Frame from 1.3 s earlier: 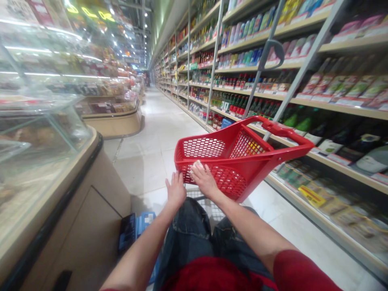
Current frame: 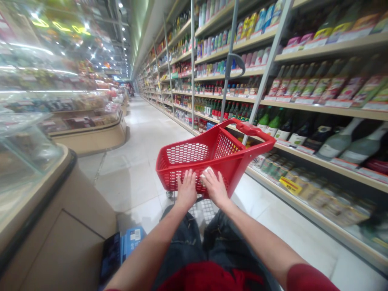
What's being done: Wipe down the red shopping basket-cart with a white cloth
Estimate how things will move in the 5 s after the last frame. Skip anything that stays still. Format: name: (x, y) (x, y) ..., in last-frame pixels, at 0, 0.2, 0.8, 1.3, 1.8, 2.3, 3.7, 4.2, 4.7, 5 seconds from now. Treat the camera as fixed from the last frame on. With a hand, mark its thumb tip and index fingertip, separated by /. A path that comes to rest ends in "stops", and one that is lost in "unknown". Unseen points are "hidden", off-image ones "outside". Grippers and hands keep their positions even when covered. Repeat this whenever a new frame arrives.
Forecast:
red shopping cart: (206, 162) (206, 162) (206, 162) (206, 162) (207, 163) (211, 161) (217, 156) (214, 154) stops
white cloth: (207, 173) (211, 165) (229, 161) (246, 159) (249, 143) (223, 156) (213, 165) (212, 177) (213, 182) (211, 184)
left hand: (193, 187)/(195, 173) (199, 184)/(202, 170) (217, 179)/(220, 165) (226, 178)/(231, 163) (184, 175)/(184, 162) (181, 180)/(182, 166) (197, 187)/(198, 176) (201, 185)/(202, 171) (201, 188)/(205, 174) (194, 196)/(199, 182)
right hand: (206, 183)/(201, 178) (212, 175)/(205, 169) (228, 171)/(222, 165) (245, 169)/(239, 160) (246, 152)/(240, 144) (226, 161)/(218, 156) (218, 169)/(209, 162) (214, 189)/(207, 184) (213, 192)/(206, 188) (210, 196)/(204, 191)

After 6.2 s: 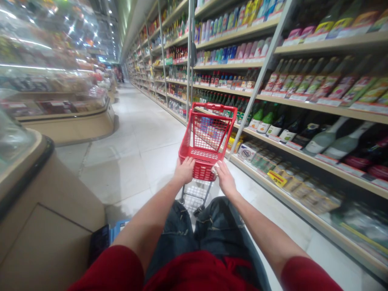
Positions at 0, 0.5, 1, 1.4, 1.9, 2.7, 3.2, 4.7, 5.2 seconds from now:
red shopping cart: (206, 144) (200, 143) (193, 141) (188, 143) stops
white cloth: (215, 168) (207, 165) (203, 162) (182, 162) (184, 176) (197, 168) (206, 168) (187, 164) (175, 166)
left hand: (192, 172)/(195, 160) (189, 173)/(195, 160) (182, 173)/(189, 160) (169, 177)/(174, 162) (172, 188)/(174, 173) (188, 183)/(190, 168) (196, 182)/(200, 168) (178, 180)/(180, 166) (167, 182)/(169, 168)
right hand: (220, 173)/(213, 166) (211, 171)/(204, 164) (205, 165)/(200, 160) (185, 167)/(180, 163) (183, 182)/(180, 180) (196, 176)/(191, 172) (207, 174)/(202, 168) (188, 172)/(182, 168) (176, 177)/(171, 173)

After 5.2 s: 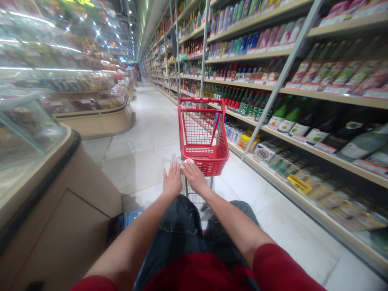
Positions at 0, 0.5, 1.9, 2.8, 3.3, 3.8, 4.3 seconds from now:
white cloth: (186, 164) (193, 158) (223, 162) (208, 165) (207, 165) (210, 166) (211, 163)
left hand: (178, 179)/(180, 165) (183, 173)/(185, 159) (188, 179)/(194, 164) (196, 181)/(202, 167) stops
right hand: (187, 175)/(182, 171) (194, 166)/(189, 161) (222, 167)/(218, 159) (212, 171)/(207, 164) (211, 171)/(205, 164) (209, 172)/(208, 162) (213, 169)/(210, 161)

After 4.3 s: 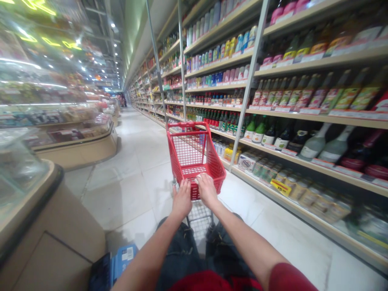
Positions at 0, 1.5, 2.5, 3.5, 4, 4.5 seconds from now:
white cloth: (199, 179) (194, 181) (199, 181) (194, 181) (192, 181) (191, 184)
left hand: (187, 197)/(190, 183) (188, 184)/(192, 178) (198, 187)/(198, 180) (193, 186)/(193, 179) (191, 186)/(191, 178) (189, 196)/(188, 181)
right hand: (201, 184)/(197, 177) (208, 194)/(202, 180) (208, 198)/(204, 182) (209, 198)/(205, 182) (208, 197)/(205, 182) (191, 189)/(188, 180)

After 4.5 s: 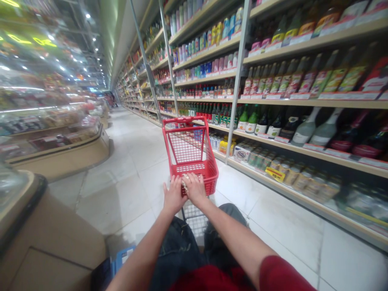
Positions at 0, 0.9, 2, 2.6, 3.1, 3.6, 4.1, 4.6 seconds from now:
white cloth: (186, 181) (209, 173) (209, 173) (209, 174) (208, 174) (190, 178) (203, 175) (200, 177)
right hand: (185, 187)/(182, 177) (214, 183)/(207, 172) (213, 183)/(207, 172) (213, 184)/(207, 172) (212, 184)/(206, 172) (193, 185)/(189, 175) (207, 184)/(202, 174) (207, 183)/(202, 174)

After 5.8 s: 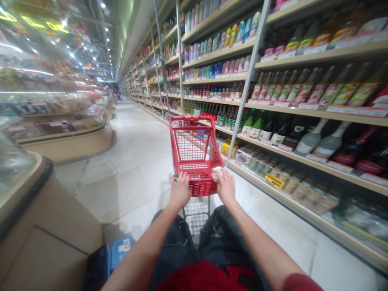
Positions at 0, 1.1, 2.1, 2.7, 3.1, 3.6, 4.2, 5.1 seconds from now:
red shopping cart: (195, 156) (195, 157) (186, 157) (178, 159) (174, 159) (173, 160) (171, 159) (182, 162)
white cloth: (216, 173) (214, 172) (219, 170) (208, 191) (204, 188) (200, 183) (196, 187) (220, 165)
left hand: (188, 189)/(190, 176) (195, 190)/(194, 178) (201, 178)/(202, 169) (197, 180)/(200, 167) (195, 189)/(198, 176) (184, 195)/(187, 181) (182, 180)/(183, 165) (163, 164)/(166, 152)
right hand: (218, 182)/(212, 173) (214, 180)/(213, 168) (223, 181)/(218, 169) (211, 200)/(204, 192) (206, 196)/(200, 189) (202, 193)/(196, 187) (199, 193)/(191, 187) (222, 171)/(218, 165)

